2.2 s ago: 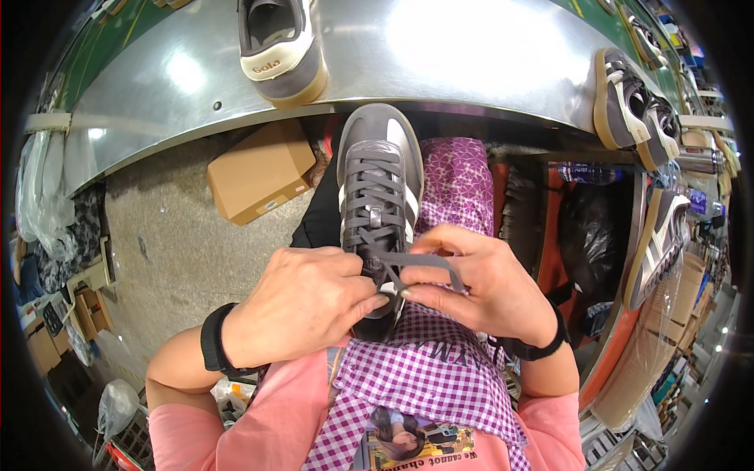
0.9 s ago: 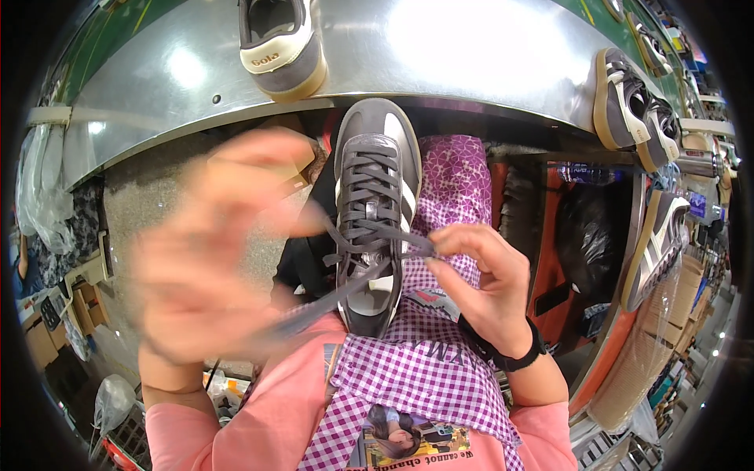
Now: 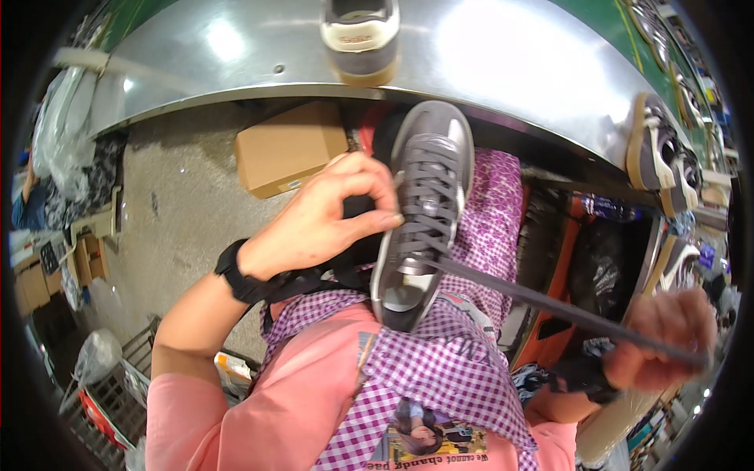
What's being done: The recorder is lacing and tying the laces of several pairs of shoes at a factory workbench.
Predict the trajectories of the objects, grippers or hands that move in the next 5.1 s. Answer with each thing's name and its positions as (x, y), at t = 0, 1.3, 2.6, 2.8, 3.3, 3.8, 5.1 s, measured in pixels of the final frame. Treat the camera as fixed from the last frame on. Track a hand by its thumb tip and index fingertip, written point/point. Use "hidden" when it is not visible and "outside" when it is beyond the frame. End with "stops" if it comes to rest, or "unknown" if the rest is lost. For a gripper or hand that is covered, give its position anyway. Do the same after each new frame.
grey sneaker with white stripes: (422, 210) (416, 216) outside outside stops
grey sneaker with white stripes: (360, 31) (360, 31) outside outside stops
grey sneaker with white stripes: hidden outside outside outside outside outside (367, 86)
grey sneaker with white stripes: hidden outside outside outside outside outside (537, 61)
left hand: (389, 233)/(385, 217) (384, 322)/(369, 311) outside outside outside outside (358, 95)/(345, 53)
right hand: (675, 347)/(663, 354) (431, 295)/(458, 245) (552, 86)/(566, 72) (560, 93)/(575, 81) (559, 94)/(577, 79) (543, 75)/(563, 66) (474, 152)/(501, 126)

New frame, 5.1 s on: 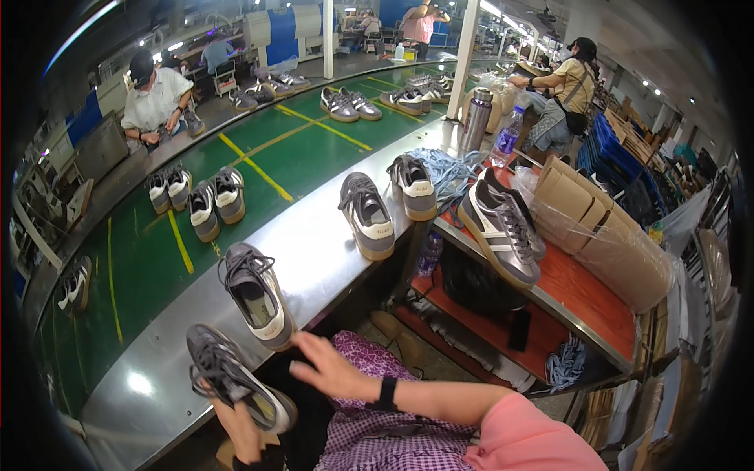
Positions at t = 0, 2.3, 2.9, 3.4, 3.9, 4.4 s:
grey sneaker with white stripes: (238, 377) (302, 422) (293, 420) (296, 420) (285, 421) (293, 421)
left hand: (231, 391)/(208, 374) (299, 437)/(291, 441) (313, 451)/(303, 452) (322, 457)/(309, 446) outside (332, 449)/(321, 442)
right hand: (295, 369)/(294, 340) (316, 420)/(325, 412) (321, 434)/(327, 427) (328, 440)/(311, 428) (337, 440)/(339, 442) (350, 408)/(336, 401)

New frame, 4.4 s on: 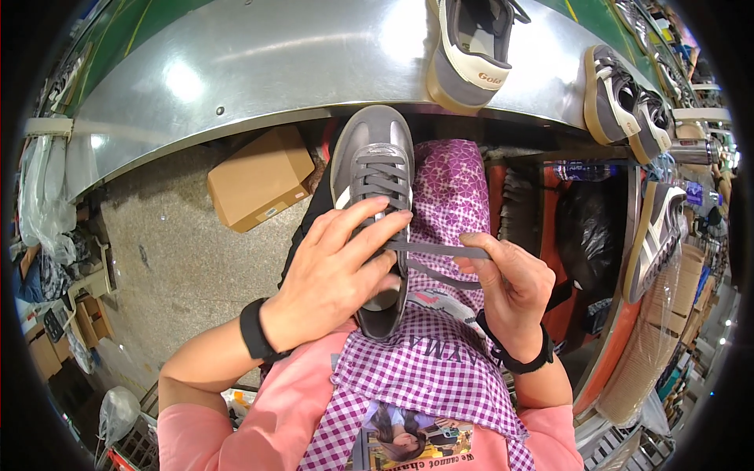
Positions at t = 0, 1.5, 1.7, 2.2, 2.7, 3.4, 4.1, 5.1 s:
grey sneaker with white stripes: (376, 214) (374, 190) (407, 211) (394, 207) (410, 220) (415, 216) (383, 200) (278, 41)
grey sneaker with white stripes: (471, 45) (471, 45) (471, 45) (471, 45) (471, 45) (471, 45) (471, 45) (442, 32)
left hand: (385, 282)/(383, 266) (317, 236)/(320, 218) (313, 236)/(313, 209) (396, 344)/(399, 329) (356, 315)/(369, 292) (297, 270)/(308, 254) (324, 255)/(326, 250) (238, 51)/(235, 33)
right hand: (468, 258)/(468, 239) (361, 261)/(370, 258) (556, 299)/(513, 286) (409, 230)/(414, 236) (335, 380)/(338, 366) (349, 329)/(343, 306) (359, 254)/(372, 234) (449, 46)/(470, 37)

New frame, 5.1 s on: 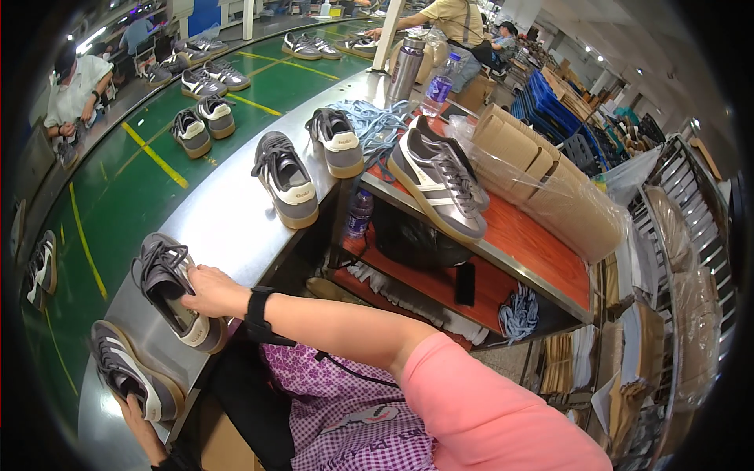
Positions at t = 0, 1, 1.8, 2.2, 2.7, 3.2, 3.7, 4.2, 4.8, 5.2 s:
grey sneaker with white stripes: (179, 291) (248, 424) (250, 424) (243, 429) (245, 427) (246, 427) (250, 426) (242, 428) (240, 430) (249, 428)
left hand: (125, 395)/(112, 380) (283, 457)/(247, 434) (300, 464)/(290, 447) (249, 431)/(238, 423) (259, 440)/(239, 443) (254, 453)/(240, 452) (304, 470)/(289, 466) (280, 457)/(270, 458) outside (294, 467)/(271, 460)
right hand: (189, 297)/(194, 269) (294, 440)/(263, 414) (288, 433)/(270, 420) (263, 416)/(251, 408) (273, 422)/(273, 403) (271, 425)/(276, 413) (272, 413)/(282, 408) (268, 409)/(272, 415) (280, 419)/(286, 424) (312, 433)/(293, 424)

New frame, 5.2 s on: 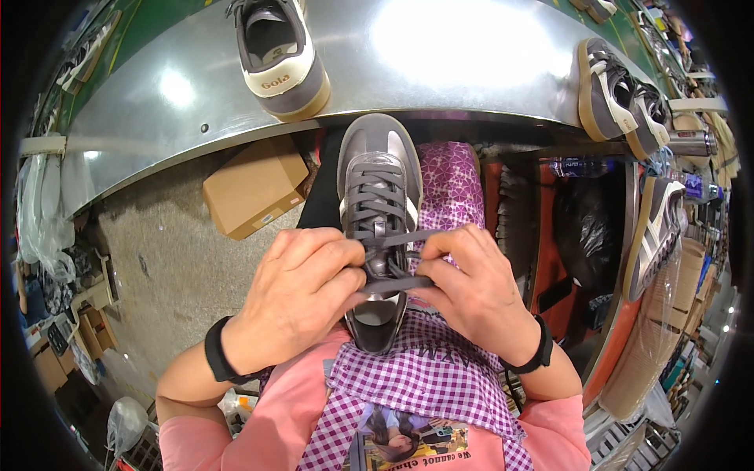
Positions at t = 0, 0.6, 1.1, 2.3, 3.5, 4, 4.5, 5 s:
grey sneaker with white stripes: (280, 52) (280, 52) (280, 52) (280, 52) (280, 52) (280, 52) (292, 41) (293, 53)
grey sneaker with white stripes: (378, 226) (376, 229) (379, 229) (377, 229) (392, 214) (390, 207) (420, 195) (366, 76)
left hand: (354, 302)/(350, 279) (312, 350)/(307, 350) (298, 329)/(286, 322) (339, 286)/(326, 271) (372, 250)/(363, 241) (379, 321)/(356, 321) (310, 130)/(338, 77) (328, 195)/(317, 146)
right hand: (423, 292)/(428, 269) (437, 319)/(439, 312) (462, 322)/(447, 324) (372, 293)/(373, 281) (430, 290)/(435, 289) (412, 292)/(435, 212) (441, 256)/(463, 201) (448, 60)/(461, 43)

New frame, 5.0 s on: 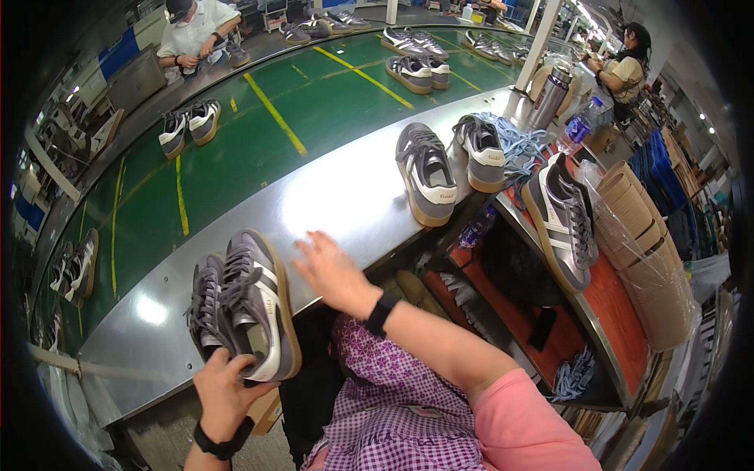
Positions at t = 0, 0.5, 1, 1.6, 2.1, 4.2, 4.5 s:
grey sneaker with white stripes: (212, 309) (173, 189) (180, 192) (180, 192) (180, 192) hidden hidden
grey sneaker with white stripes: (259, 304) (202, 168) (212, 170) (212, 170) (212, 170) hidden hidden
grey sneaker with white stripes: (479, 151) (479, 151) (471, 148) (380, 206) (308, 365) (305, 403) (312, 398)
left hand: (274, 388)/(251, 364) (183, 196)/(173, 168) (281, 353)/(255, 316) (344, 346)/(258, 277) (318, 404)/(273, 368) (299, 434)/(292, 417) (313, 435)/(308, 418)
right hand: (297, 264)/(300, 243) (313, 242)/(318, 217) (472, 154)/(482, 122) (405, 315)/(413, 304) (338, 401)/(327, 342) (438, 346)/(411, 350) (441, 365)/(432, 371)

